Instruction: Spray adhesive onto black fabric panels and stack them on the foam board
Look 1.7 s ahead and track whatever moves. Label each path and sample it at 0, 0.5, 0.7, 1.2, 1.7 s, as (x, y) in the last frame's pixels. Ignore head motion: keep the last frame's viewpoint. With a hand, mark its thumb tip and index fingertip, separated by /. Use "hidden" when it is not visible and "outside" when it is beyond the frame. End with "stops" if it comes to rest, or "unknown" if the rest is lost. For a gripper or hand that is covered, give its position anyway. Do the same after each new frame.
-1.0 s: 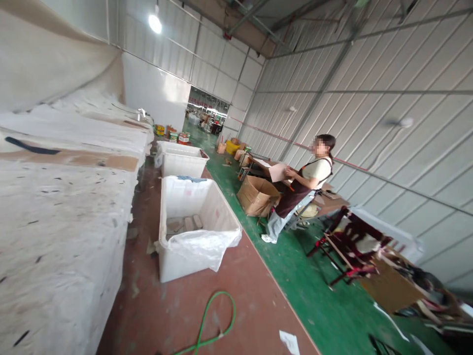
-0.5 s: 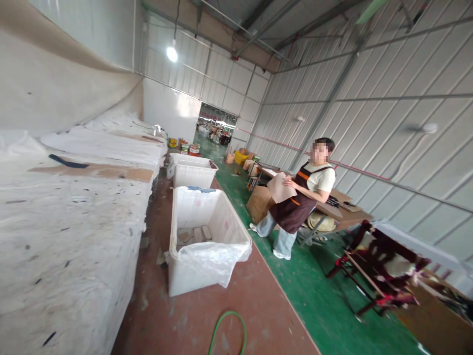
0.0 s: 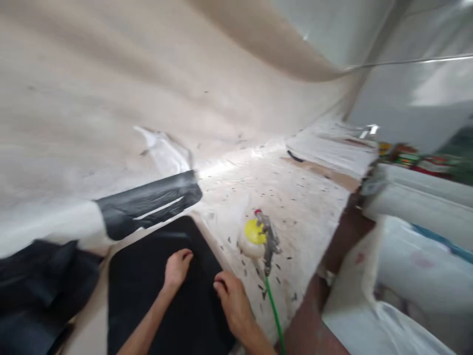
right hand: (215, 287)/(211, 286) (187, 254)/(179, 246) (183, 251)/(179, 253) (188, 243)/(189, 247) (187, 245)/(188, 251)

